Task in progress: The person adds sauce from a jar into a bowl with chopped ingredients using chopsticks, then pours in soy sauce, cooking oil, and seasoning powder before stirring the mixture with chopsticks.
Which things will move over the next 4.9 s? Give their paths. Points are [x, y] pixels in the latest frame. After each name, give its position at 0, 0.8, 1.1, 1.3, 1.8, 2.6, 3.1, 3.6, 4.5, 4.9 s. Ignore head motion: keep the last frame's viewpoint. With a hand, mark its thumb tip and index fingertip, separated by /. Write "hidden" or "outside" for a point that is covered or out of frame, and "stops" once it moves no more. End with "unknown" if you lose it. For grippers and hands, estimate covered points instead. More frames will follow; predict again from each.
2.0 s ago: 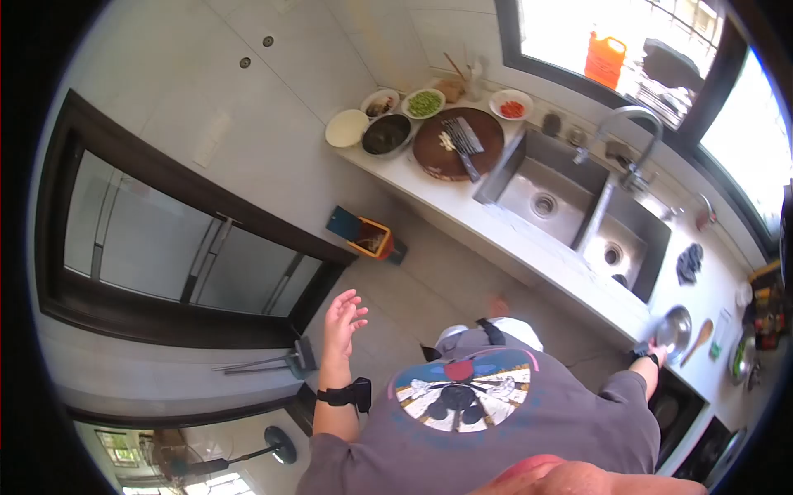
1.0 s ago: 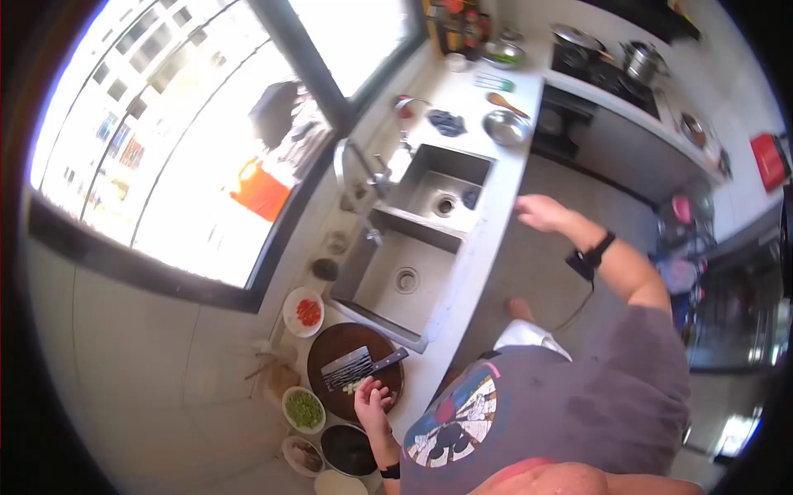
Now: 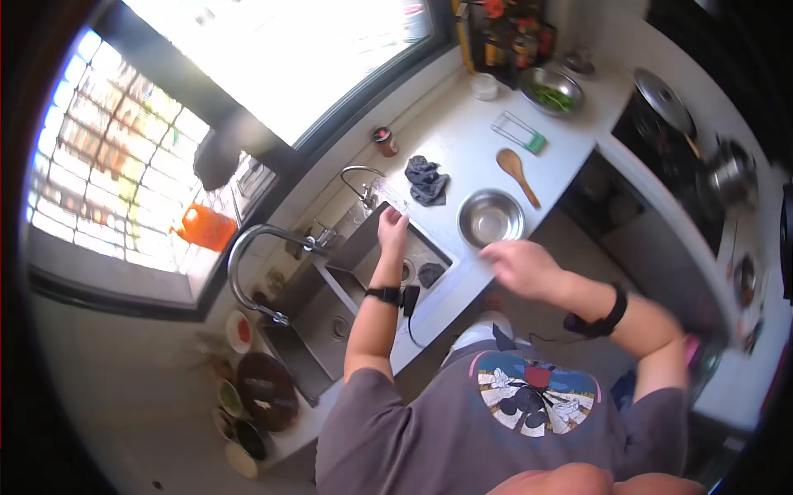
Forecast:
empty steel bowl: [491, 219] [469, 162] [459, 146] stops
glass jar of chili sauce: [385, 142] [385, 150] [444, 157] [450, 223] [379, 439] outside [245, 488] [255, 455] [360, 426] [341, 436]
round jar lid: [383, 135] [382, 145] [449, 152] [447, 215] [365, 448] [267, 397] [257, 396] stops
white bowl of chopped red chilies: [240, 332] [240, 332] [240, 332] [240, 332] [240, 332] [240, 332] [241, 334] [367, 381] [490, 233] [489, 231]
left hand: [406, 211]/[392, 204] [396, 144]/[376, 149] [455, 159]/[430, 150] [463, 220]/[432, 210] [395, 434]/[372, 424] outside [251, 488]/[246, 479] [265, 464]/[256, 437] [378, 431]/[348, 395] [367, 442]/[338, 414]
right hand: [499, 263]/[483, 249] [497, 170]/[502, 164] [468, 154]/[463, 128] [446, 226]/[429, 205] [370, 452]/[353, 448] [252, 388]/[258, 388] [250, 328]/[251, 327] [393, 385]/[391, 373] [511, 244]/[509, 245] [481, 298]/[477, 281]

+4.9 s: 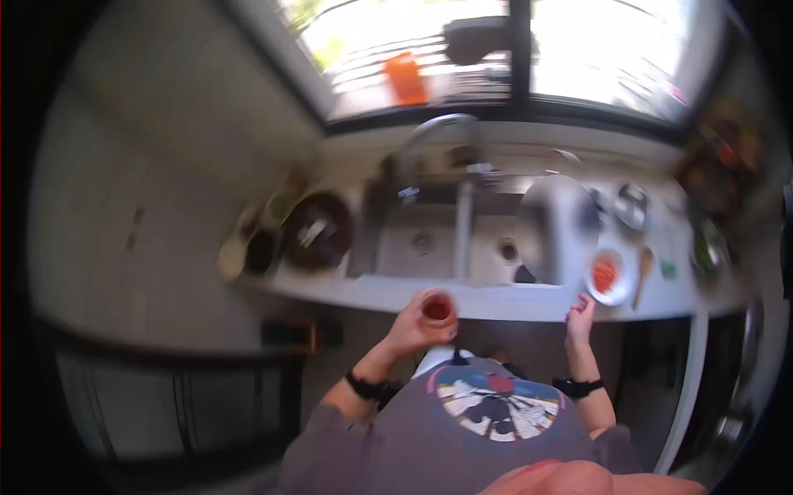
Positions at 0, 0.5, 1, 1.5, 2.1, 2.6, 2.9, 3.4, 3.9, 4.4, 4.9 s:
glass jar of chili sauce: [436, 312] [290, 285] [249, 297] [262, 246] [478, 284] [583, 312] [611, 289] [602, 267] [592, 276] [595, 272] [616, 275]
pair of wooden chopsticks: [288, 163] [288, 163] [289, 147] [258, 231] [576, 378] [613, 348] [640, 307] [649, 282] [640, 285] [644, 281] [649, 283]
left hand: [451, 332]/[445, 293] [297, 293]/[294, 273] [252, 296]/[250, 289] [266, 252]/[270, 236] [476, 300]/[489, 265] [575, 327]/[598, 299] [603, 302]/[619, 278] [600, 274]/[605, 252] [593, 287]/[591, 262] [595, 282]/[594, 258] [612, 285]/[621, 260]
right hand: [571, 310]/[578, 297] [283, 200]/[283, 189] [278, 158]/[281, 153] [257, 212]/[253, 197] [598, 375]/[576, 368] [611, 337]/[616, 336] [649, 292]/[639, 294] [653, 270]/[649, 274] [646, 280]/[645, 280] [649, 277]/[649, 277] [654, 274]/[649, 278]

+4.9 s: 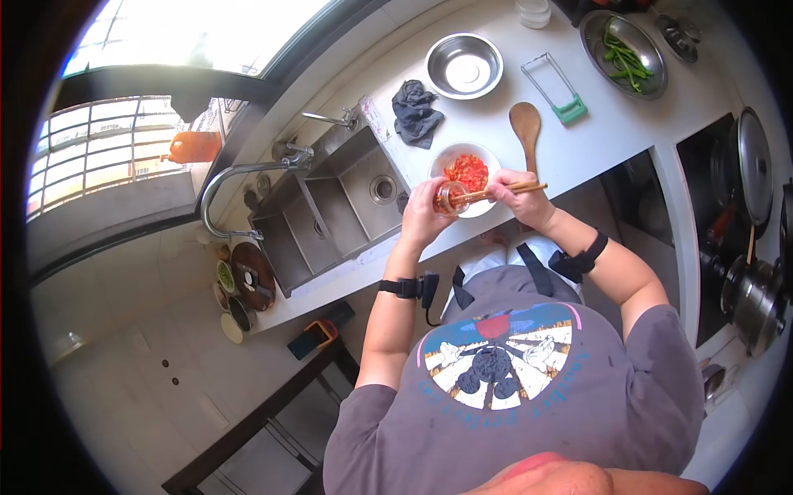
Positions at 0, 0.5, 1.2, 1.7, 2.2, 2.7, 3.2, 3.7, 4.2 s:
glass jar of chili sauce: [450, 199] [436, 196] [422, 201] [419, 200] [417, 199] [413, 199] [419, 198] [424, 198] [430, 197]
pair of wooden chopsticks: [499, 193] [517, 173] [508, 180] [487, 195] [492, 166] [502, 175] [498, 178] [497, 192] [511, 178]
left hand: [455, 211]/[446, 177] [440, 204]/[427, 177] [433, 213]/[410, 187] [433, 211]/[408, 187] [429, 208]/[406, 186] [427, 209]/[404, 187] [431, 208]/[408, 183] [435, 209]/[413, 183] [439, 206]/[421, 180]
right hand: [491, 185]/[491, 189] [527, 154]/[520, 163] [502, 179]/[504, 178] [480, 193]/[483, 190] [486, 166]/[487, 164] [493, 171]/[496, 172] [489, 177]/[491, 175] [490, 195]/[495, 192] [503, 169]/[504, 173]

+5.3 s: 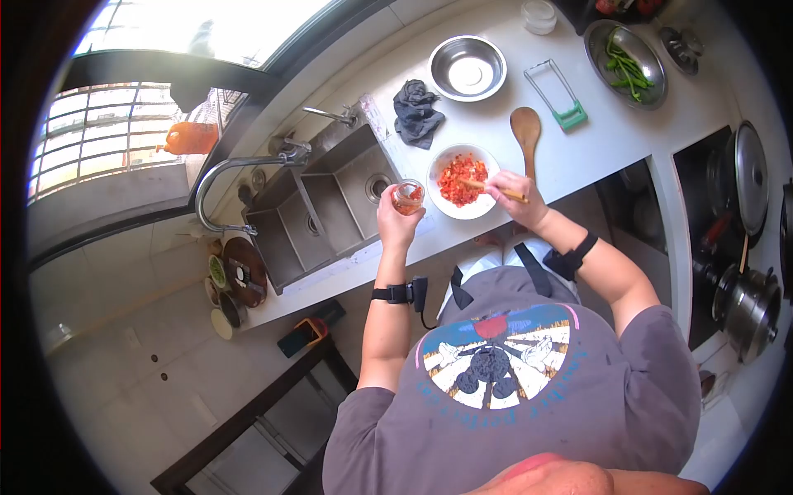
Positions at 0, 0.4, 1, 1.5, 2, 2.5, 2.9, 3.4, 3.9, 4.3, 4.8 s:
glass jar of chili sauce: [408, 197] [380, 138] [374, 86] [384, 83] stops
white bowl of chopped red chilies: [463, 182] [463, 182] [463, 182] [463, 182] [468, 183] [472, 166] [479, 157] stops
pair of wooden chopsticks: [493, 189] [486, 169] [494, 192] [522, 191] [548, 137] [553, 116] stops
soy sauce bottle with red cap: hidden hidden hidden hidden outside outside outside [621, 88] [473, 212] [460, 231] [451, 217]
left hand: [421, 206]/[398, 184] [403, 145]/[376, 126] [394, 82]/[371, 76] [412, 120]/[395, 109] [456, 205]/[452, 183] [462, 201]/[452, 185] [455, 199]/[437, 190] [579, 155]/[548, 72] [491, 239]/[473, 187] [478, 256]/[458, 212] [467, 234]/[444, 206]
right hand: [489, 186]/[491, 185] [485, 171]/[487, 169] [497, 190]/[500, 190] [530, 184]/[530, 189] [553, 153]/[549, 147] outside outside [642, 62]/[651, 47] [521, 181]/[505, 165] [483, 188]/[478, 180] [548, 118]/[536, 108]

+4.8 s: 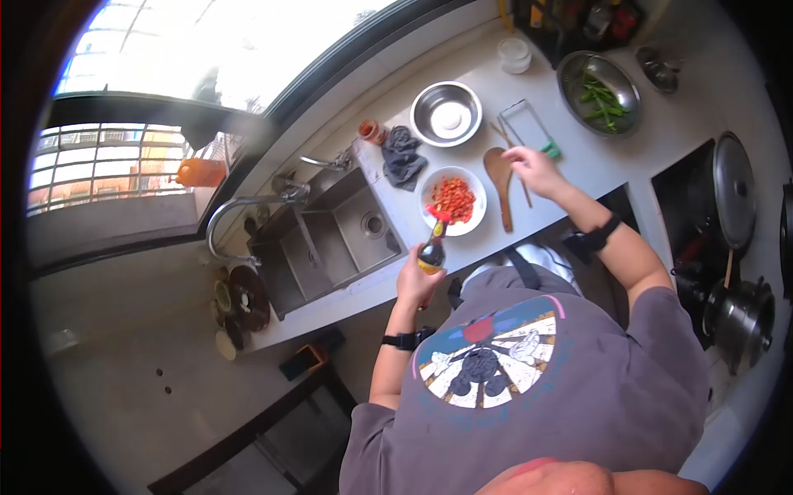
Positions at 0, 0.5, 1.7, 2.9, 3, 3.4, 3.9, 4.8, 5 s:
soy sauce bottle with red cap: [432, 252] [433, 246] [426, 253] [432, 256] [437, 258] [441, 250] [434, 253] [447, 232] [478, 210]
left hand: [444, 268]/[423, 243] [442, 260]/[423, 236] [439, 266]/[415, 245] [444, 271]/[423, 250] [447, 272]/[426, 250] [453, 264]/[431, 243] [446, 269]/[424, 249] [469, 263]/[460, 203] [501, 240]/[500, 182]
right hand: [513, 160]/[503, 152] [548, 153]/[541, 146] [553, 154]/[545, 147] [552, 159]/[544, 151] [549, 158]/[541, 150] [542, 163]/[534, 155] [541, 166]/[532, 158] [445, 238]/[419, 172] [495, 190]/[496, 109]

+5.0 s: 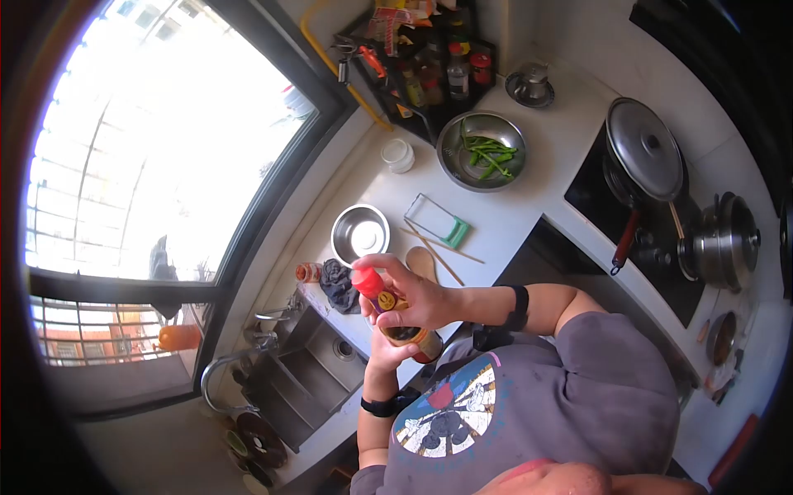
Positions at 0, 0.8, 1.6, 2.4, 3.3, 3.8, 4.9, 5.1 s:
soy sauce bottle with red cap: [399, 322] [452, 78] [438, 91] stops
brown sauce bottle with yellow label: hidden hidden [459, 46] [455, 37] [349, 273] [319, 364] [336, 356] [338, 354]
small yellow bottle cap: hidden hidden hidden hidden [423, 218] hidden [483, 280] [483, 275]
left hand: [415, 345]/[404, 294] [369, 289]/[353, 273] [349, 296]/[339, 292] [355, 291]/[347, 285] [326, 307]/[329, 255] [298, 375]/[310, 339] [354, 349]/[327, 342] [356, 346]/[328, 340]
right hand: [378, 321]/[354, 260] [442, 49]/[451, 37] [463, 52]/[466, 44] [446, 28]/[454, 22] [420, 216]/[418, 218] [337, 335]/[338, 324] [478, 283]/[469, 256] [479, 278]/[469, 257]

